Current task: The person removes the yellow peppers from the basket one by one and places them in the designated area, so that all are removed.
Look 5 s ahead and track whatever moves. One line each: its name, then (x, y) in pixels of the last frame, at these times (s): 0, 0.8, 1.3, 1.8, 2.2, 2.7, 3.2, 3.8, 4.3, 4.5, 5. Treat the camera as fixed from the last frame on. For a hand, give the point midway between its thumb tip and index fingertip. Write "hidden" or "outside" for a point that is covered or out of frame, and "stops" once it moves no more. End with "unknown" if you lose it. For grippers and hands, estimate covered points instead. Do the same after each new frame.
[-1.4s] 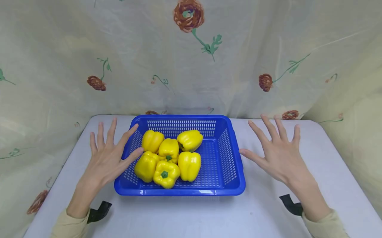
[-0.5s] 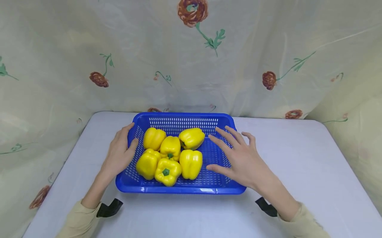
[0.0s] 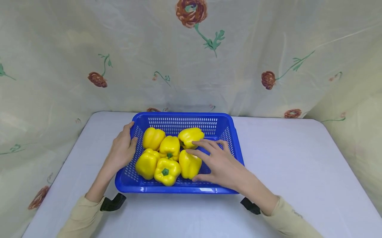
yellow bell pepper: (190, 163) (190, 163) (192, 163) (199, 161) (222, 142) (238, 130) (249, 127) (247, 132) (243, 134) stops
right hand: (194, 162) (191, 163) (190, 166) (197, 162) (217, 146) (234, 133) (244, 131) (243, 132) (240, 134) stops

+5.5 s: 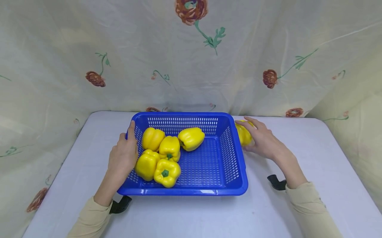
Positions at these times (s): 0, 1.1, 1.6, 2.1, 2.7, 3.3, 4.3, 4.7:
right hand: (240, 134) (226, 123) (209, 132) (200, 138) stops

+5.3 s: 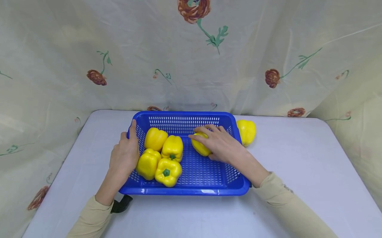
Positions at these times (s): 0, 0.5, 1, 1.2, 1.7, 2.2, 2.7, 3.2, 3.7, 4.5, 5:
yellow bell pepper: (202, 143) (205, 144) (211, 139) (216, 134) (235, 124) (256, 124) (266, 125) (270, 127) (268, 132) stops
right hand: (202, 145) (203, 146) (208, 141) (213, 137) (233, 126) (253, 125) (261, 126) (265, 129) (263, 132) (261, 133) (260, 133)

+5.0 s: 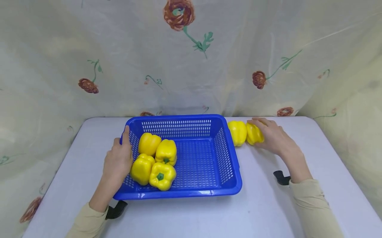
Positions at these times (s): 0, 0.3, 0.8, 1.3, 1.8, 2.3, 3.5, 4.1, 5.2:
yellow bell pepper: (162, 177) (162, 177) (162, 177) (162, 177) (162, 177) (162, 177) (161, 177) (183, 166) (199, 152)
right hand: (251, 133) (252, 133) (252, 130) (217, 137) (189, 162) (188, 168) (168, 171) (186, 167) (200, 150)

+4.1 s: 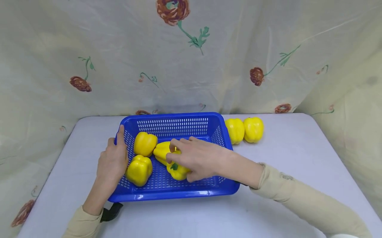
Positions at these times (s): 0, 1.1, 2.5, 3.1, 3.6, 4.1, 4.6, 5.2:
yellow bell pepper: (180, 165) (196, 151) (197, 150) (201, 148) (208, 143) (227, 133) (247, 124) (272, 119)
right hand: (182, 167) (197, 149) (196, 150) (198, 149) (206, 145) (223, 137) (244, 129) (266, 121)

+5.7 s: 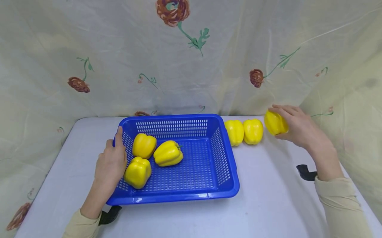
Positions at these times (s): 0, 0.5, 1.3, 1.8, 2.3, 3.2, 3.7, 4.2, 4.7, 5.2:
yellow bell pepper: (276, 122) (273, 130) stops
right hand: (271, 124) (267, 130) (267, 132) (265, 131) (259, 127) (230, 125) (203, 131) (184, 151) (184, 157) (184, 160)

